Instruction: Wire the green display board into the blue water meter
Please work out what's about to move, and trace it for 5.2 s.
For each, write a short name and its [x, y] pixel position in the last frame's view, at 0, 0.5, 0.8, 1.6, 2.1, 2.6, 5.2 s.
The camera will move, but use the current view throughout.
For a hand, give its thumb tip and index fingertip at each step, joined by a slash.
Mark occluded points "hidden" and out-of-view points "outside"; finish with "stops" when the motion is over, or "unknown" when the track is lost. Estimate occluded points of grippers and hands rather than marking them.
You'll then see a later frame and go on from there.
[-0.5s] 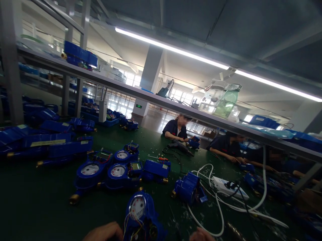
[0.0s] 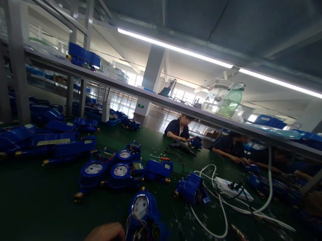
blue water meter with open casing and loose wires: hidden hidden [139, 236] [143, 234] [144, 236] [144, 237] [155, 235]

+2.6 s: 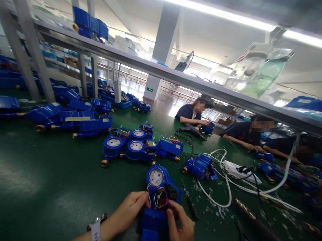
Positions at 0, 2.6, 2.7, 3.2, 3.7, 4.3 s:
blue water meter with open casing and loose wires: [159, 195] [168, 195] stops
dark gray heat gun: [266, 228] [266, 228] [266, 228] [266, 228] [266, 228] outside
left hand: [151, 192]/[147, 209] [163, 222]/[166, 221] [163, 222]/[166, 221] [162, 222]/[166, 220] [164, 222]/[165, 221] [166, 219]/[164, 218]
right hand: [170, 209]/[168, 203] outside outside outside outside/[212, 226] outside

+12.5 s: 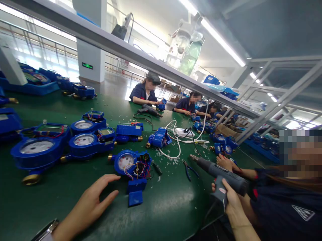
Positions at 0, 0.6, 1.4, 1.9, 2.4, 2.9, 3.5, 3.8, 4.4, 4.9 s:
dark gray heat gun: [222, 179] [207, 168] stops
blue-handled cutting pliers: [190, 170] [190, 170] [184, 181] [198, 180] [198, 179] [156, 194] [147, 191] [146, 191] [148, 192] [146, 188]
left hand: [116, 192]/[119, 178] [131, 187]/[128, 180] [117, 181]/[117, 207] [122, 181]/[125, 189] [125, 181]/[127, 186] [129, 190]/[131, 183] [130, 189]/[132, 185] [130, 189]/[132, 184] stops
right hand: [217, 179]/[214, 180] [210, 169]/[212, 170] [185, 185]/[186, 179] [200, 182]/[199, 181] [197, 182]/[197, 181] [157, 197]/[156, 186] [148, 193]/[147, 182] [147, 194]/[147, 183] [148, 195]/[148, 183] [148, 188]/[145, 180]

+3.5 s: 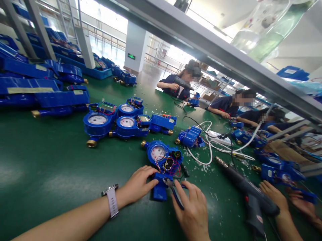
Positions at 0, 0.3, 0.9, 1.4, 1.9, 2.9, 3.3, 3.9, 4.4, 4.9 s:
blue-handled cutting pliers: [175, 191] [174, 190] [176, 193] [175, 187] [175, 185] [173, 186] [178, 184] [178, 183] [178, 187] [178, 187]
right hand: [176, 193]/[176, 181] [175, 194]/[176, 182] [177, 196]/[177, 183] [177, 189]/[174, 178] [177, 186]/[175, 178] [174, 187]/[172, 179] [179, 185]/[177, 177] [179, 185]/[178, 175] [179, 189]/[175, 176] [179, 190]/[176, 180]

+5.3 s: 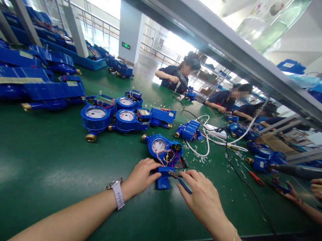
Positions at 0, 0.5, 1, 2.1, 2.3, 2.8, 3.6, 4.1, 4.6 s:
left hand: [161, 174]/[163, 169] [166, 178]/[168, 171] [165, 180]/[168, 172] [164, 179]/[166, 174] stops
right hand: [181, 184]/[180, 175] [187, 184]/[184, 174] [184, 188]/[182, 181] [184, 188]/[180, 175] [185, 190]/[181, 176] [185, 187]/[183, 174] [183, 186]/[178, 174] [183, 190]/[179, 176] [182, 185]/[181, 177]

